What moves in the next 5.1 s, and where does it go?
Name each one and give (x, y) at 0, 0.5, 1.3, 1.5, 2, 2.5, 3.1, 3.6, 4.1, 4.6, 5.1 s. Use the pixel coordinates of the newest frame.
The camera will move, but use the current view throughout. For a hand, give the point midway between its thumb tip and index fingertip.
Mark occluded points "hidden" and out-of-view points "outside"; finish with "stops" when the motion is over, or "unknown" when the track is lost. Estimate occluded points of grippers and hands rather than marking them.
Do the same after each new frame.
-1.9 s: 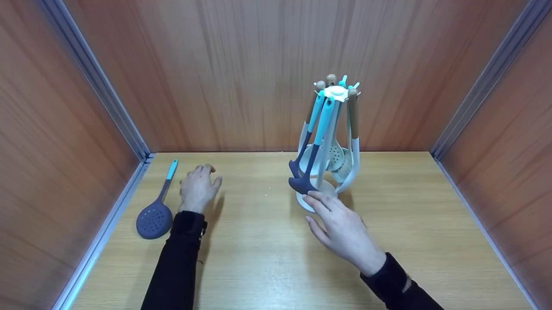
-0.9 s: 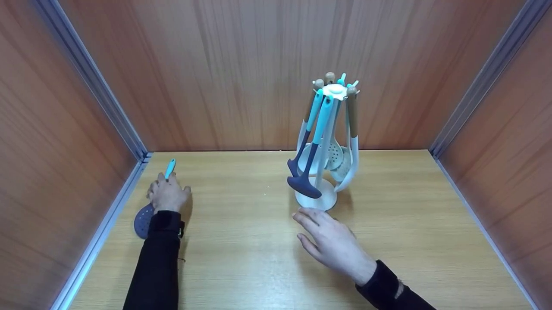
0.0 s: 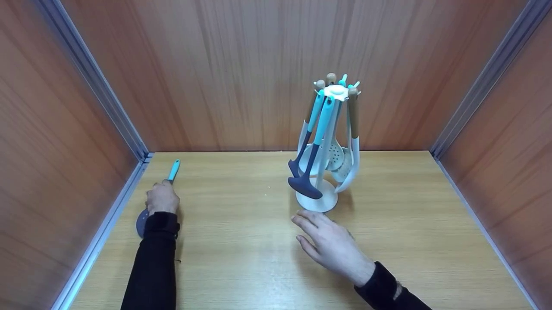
dark slotted skimmer with turquoise handle: (164, 193) (176, 191) (192, 186) (197, 183) (205, 178) (209, 174) (215, 169) (221, 168) (230, 169) (243, 171) (256, 174)
left hand: (164, 191) (171, 190) (187, 185) (190, 183) (199, 178) (203, 175) (210, 171) (218, 168) (228, 167) (241, 169) (253, 173)
right hand: (291, 229) (293, 228) (294, 227) (294, 226) (295, 224) (294, 224) (293, 222) (293, 216) (295, 207) (297, 196) (295, 189)

